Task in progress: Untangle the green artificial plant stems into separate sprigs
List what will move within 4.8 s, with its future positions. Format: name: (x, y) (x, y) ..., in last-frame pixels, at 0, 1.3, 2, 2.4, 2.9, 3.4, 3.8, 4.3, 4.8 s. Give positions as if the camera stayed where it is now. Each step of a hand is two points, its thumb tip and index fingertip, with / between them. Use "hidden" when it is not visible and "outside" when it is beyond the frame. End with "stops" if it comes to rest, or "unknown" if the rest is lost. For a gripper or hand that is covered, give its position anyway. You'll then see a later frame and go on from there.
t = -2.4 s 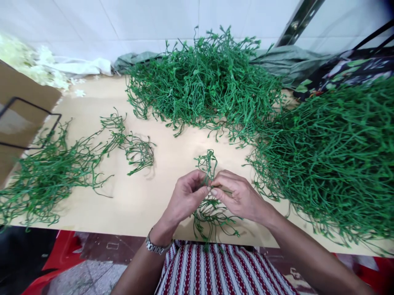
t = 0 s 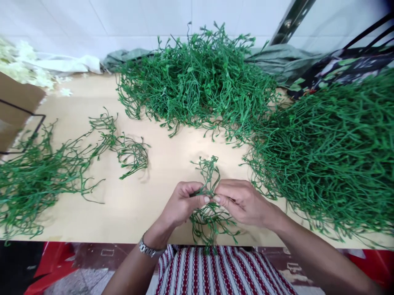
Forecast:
small tangled bunch of green artificial stems: (209, 201) (202, 196) (203, 202) (202, 199) (207, 197) (214, 196) (206, 198) (207, 196) (212, 195)
left hand: (215, 199)/(210, 205) (204, 180)/(204, 179) (211, 195)/(207, 191) (209, 189)/(206, 192) (211, 196)/(211, 200) (215, 203)/(211, 212) (217, 185)/(215, 183) (211, 186)/(211, 194) (215, 191)/(210, 200)
right hand: (216, 197)/(222, 207) (221, 179)/(222, 176) (207, 202)/(212, 200) (211, 195)/(207, 197) (217, 195)/(212, 196) (223, 200)/(219, 208) (213, 186)/(206, 179) (214, 193)/(221, 204) (235, 170)/(227, 167)

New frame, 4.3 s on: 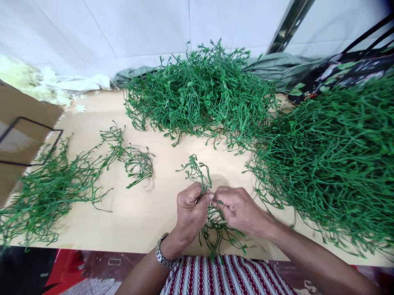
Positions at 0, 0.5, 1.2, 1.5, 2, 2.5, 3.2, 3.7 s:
small tangled bunch of green artificial stems: (209, 205) (214, 204) (211, 211) (209, 208) (213, 212) (210, 213) (214, 212) (215, 203)
right hand: (217, 202)/(224, 213) (236, 179)/(227, 176) (224, 196)/(213, 194) (214, 203)/(207, 192) (224, 204)/(221, 209) (213, 205)/(214, 206) (219, 203)/(218, 206) (222, 199)/(223, 205)

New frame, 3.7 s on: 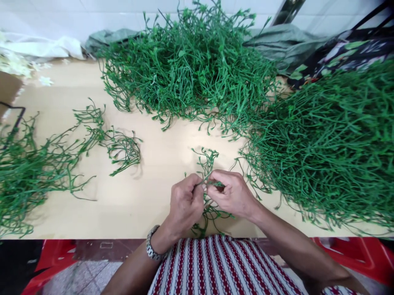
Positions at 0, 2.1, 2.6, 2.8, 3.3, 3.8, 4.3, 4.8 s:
small tangled bunch of green artificial stems: (207, 190) (193, 202) (188, 200) (187, 200) (199, 199) (197, 202) (200, 202) (202, 203)
left hand: (203, 186)/(203, 194) (197, 193)/(194, 199) (188, 191)/(188, 194) (188, 191)/(187, 195) (198, 192)/(199, 199) (193, 183)/(199, 187) (188, 191)/(203, 193) (198, 189)/(204, 193)
right hand: (214, 186)/(215, 192) (279, 156)/(282, 158) unknown

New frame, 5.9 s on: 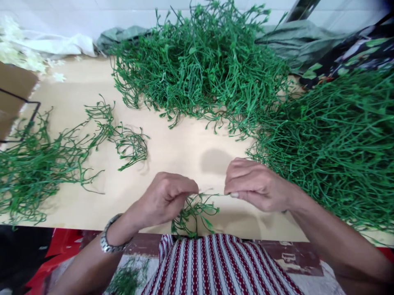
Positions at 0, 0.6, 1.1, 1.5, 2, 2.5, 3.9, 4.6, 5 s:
small tangled bunch of green artificial stems: (197, 208) (206, 201) (197, 207) (197, 200) (199, 204) (198, 205) (198, 205) (196, 196) (198, 199)
left hand: (189, 191)/(202, 201) (203, 180)/(208, 181) (200, 181)/(206, 186) (207, 171)/(203, 173) (213, 177)/(207, 177) (209, 181)/(204, 181) (207, 175)/(209, 184) (202, 165)/(201, 164) (208, 165)/(209, 165)
right hand: (226, 191)/(226, 199) (201, 188)/(200, 184) (224, 185)/(222, 188) (218, 165)/(216, 171) (205, 185)/(215, 187) (213, 189)/(216, 190) (218, 166)/(219, 172) (227, 162)/(225, 164) (209, 177)/(203, 183)

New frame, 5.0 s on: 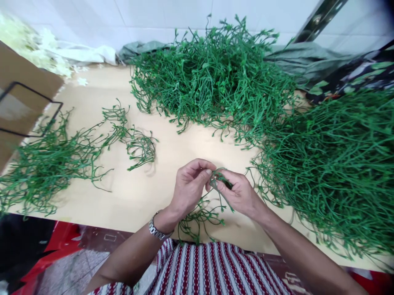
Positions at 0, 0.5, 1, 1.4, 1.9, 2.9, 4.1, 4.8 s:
small tangled bunch of green artificial stems: (203, 203) (205, 204) (205, 207) (206, 209) (206, 211) (214, 211) (211, 207) (215, 203)
left hand: (215, 171)/(215, 170) (216, 183)/(214, 167) (219, 185)/(217, 187) (220, 185)/(216, 187) (213, 182)/(216, 188) (218, 183)/(221, 189) (218, 184)/(222, 189) (219, 175)/(215, 177)
right hand: (214, 183)/(208, 187) (216, 181)/(214, 181) (220, 186)/(219, 187) (222, 185)/(219, 186) (221, 187)/(215, 184) (227, 186)/(222, 188) (231, 181)/(225, 182) (231, 193)/(226, 198)

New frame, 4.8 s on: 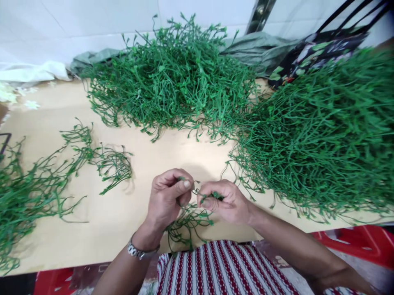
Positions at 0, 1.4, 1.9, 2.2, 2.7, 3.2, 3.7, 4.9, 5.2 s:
small tangled bunch of green artificial stems: (191, 213) (167, 223) (183, 210) (177, 207) (178, 216) (176, 215) (178, 212) (173, 229) (167, 227)
left hand: (191, 181)/(189, 185) (166, 168)/(160, 173) (122, 163)/(135, 155) (172, 202)/(169, 196) (171, 213)/(174, 206) (172, 206)/(170, 210) (170, 203)/(172, 206) (176, 219)/(166, 240) (171, 213)/(170, 221)

